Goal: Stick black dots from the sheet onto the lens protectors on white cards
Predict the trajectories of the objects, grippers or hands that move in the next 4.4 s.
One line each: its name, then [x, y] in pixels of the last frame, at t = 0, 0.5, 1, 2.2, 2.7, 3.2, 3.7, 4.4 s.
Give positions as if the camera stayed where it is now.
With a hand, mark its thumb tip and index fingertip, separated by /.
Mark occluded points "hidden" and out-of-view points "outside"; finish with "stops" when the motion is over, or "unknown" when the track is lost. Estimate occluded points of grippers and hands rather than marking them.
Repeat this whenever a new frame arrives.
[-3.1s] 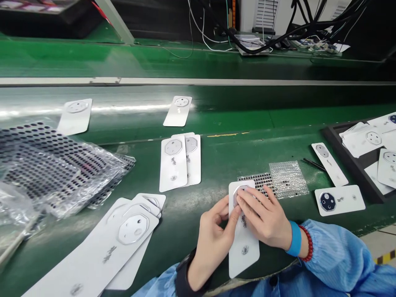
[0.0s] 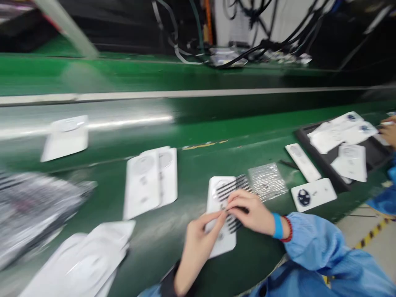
white card with lens protector: [222, 216] [205, 212] [186, 207] [210, 233] [198, 237] [205, 241] [205, 241] [206, 232]
clear sheet of black dots: [235, 200] [234, 204] [233, 209] [231, 200] [226, 210] [227, 206] [225, 218] [238, 208]
right hand: [222, 213]/[219, 217] [251, 179]/[251, 166] [228, 211]/[227, 218] [222, 227]/[211, 215] [229, 207]/[216, 201] [225, 218]/[217, 212] [218, 221]/[215, 225] [224, 206]/[224, 211]

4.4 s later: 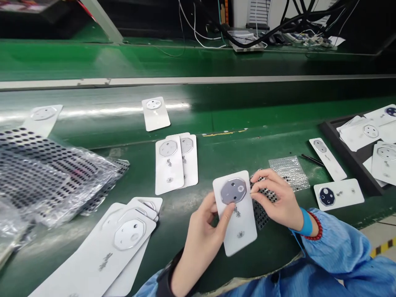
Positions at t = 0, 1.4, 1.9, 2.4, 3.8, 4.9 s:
white card with lens protector: [235, 212] [244, 208] [326, 181] [383, 162] stops
white card with lens protector: [155, 113] [155, 113] [155, 113] hidden [233, 196] [238, 207]
clear sheet of black dots: [262, 203] [262, 203] [262, 203] [262, 203] [255, 197] [261, 193]
right hand: [254, 191]/[254, 196] [242, 209]/[242, 185] unknown

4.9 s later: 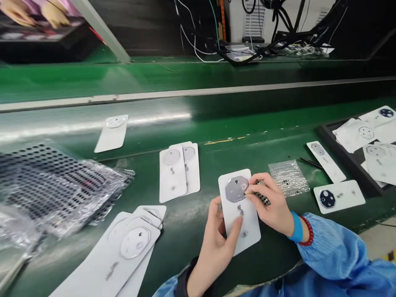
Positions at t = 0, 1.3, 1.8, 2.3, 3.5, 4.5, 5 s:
white card with lens protector: [239, 211] [219, 219] [239, 221] [222, 213] [247, 229] [259, 202] [386, 163]
white card with lens protector: [112, 133] [112, 133] [112, 133] [112, 133] [112, 133] [112, 133] [165, 122]
clear sheet of black dots: [261, 196] [252, 203] [254, 199] [258, 205] [262, 203] stops
left hand: [244, 214]/[233, 197] [223, 202]/[227, 207] [243, 206]/[248, 216] [226, 199]/[228, 204] [243, 218]/[238, 200] [267, 188]/[259, 182] [191, 119]/[186, 116]
right hand: [252, 192]/[248, 197] [252, 200]/[245, 191] [245, 210]/[241, 214] [247, 206]/[244, 211] [247, 214]/[235, 203] [285, 211]/[271, 186] unknown

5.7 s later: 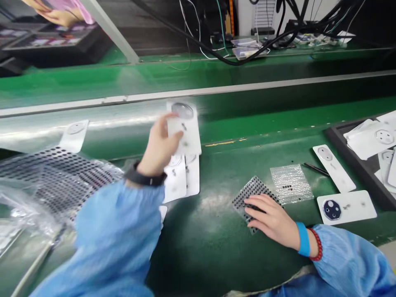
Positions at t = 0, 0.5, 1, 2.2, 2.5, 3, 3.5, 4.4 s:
white card with lens protector: [184, 128] [237, 210] [237, 210] [240, 230] [235, 231] [238, 231] [233, 230] [227, 234]
clear sheet of black dots: [255, 203] [245, 219] [246, 224] [250, 205] [250, 205] [250, 205] [250, 205] [241, 204]
left hand: [185, 136]/[180, 119] [242, 209]/[244, 212] [238, 213]/[239, 227] [242, 230]/[238, 205] [236, 227]/[231, 204] [237, 224]/[231, 200] [235, 219]/[232, 206] [229, 210]/[234, 218]
right hand: [249, 222]/[243, 212] [245, 213]/[238, 210] [240, 214]/[237, 217] [252, 213]/[244, 215] [249, 226]/[238, 213] [246, 224]/[237, 206] [250, 216]/[254, 185] [245, 224]/[237, 214]

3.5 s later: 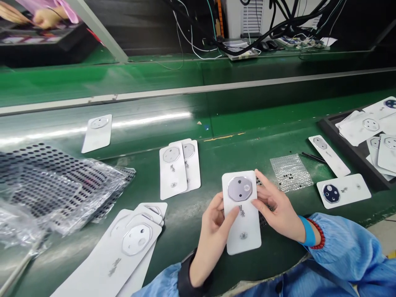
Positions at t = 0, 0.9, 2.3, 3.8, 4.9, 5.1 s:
white card with lens protector: [241, 211] [235, 213] [235, 213] [238, 223] [333, 169] outside
clear sheet of black dots: [260, 206] [245, 192] [257, 204] [282, 208] stops
left hand: [240, 205]/[236, 194] [233, 197]/[239, 206] [241, 200]/[247, 208] [241, 216]/[237, 192] unknown
right hand: [255, 202]/[257, 170] [250, 209]/[242, 200] [247, 201]/[241, 209] [248, 210]/[236, 200] [320, 159]/[332, 139] outside

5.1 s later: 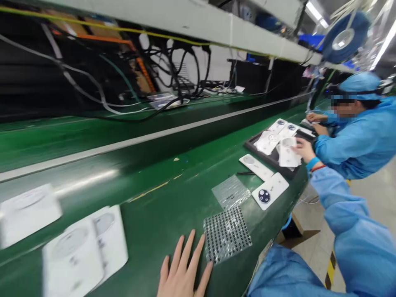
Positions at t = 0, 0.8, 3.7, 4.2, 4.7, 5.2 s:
white card with lens protector: [30, 213] [30, 213] hidden hidden hidden [180, 224]
clear sheet of black dots: [227, 234] [205, 233] [193, 232] [188, 237] [179, 247] [173, 249]
left hand: [206, 263]/[207, 236] [185, 241]/[185, 237] unknown
right hand: [289, 144]/[292, 138] [198, 242]/[189, 239] unknown

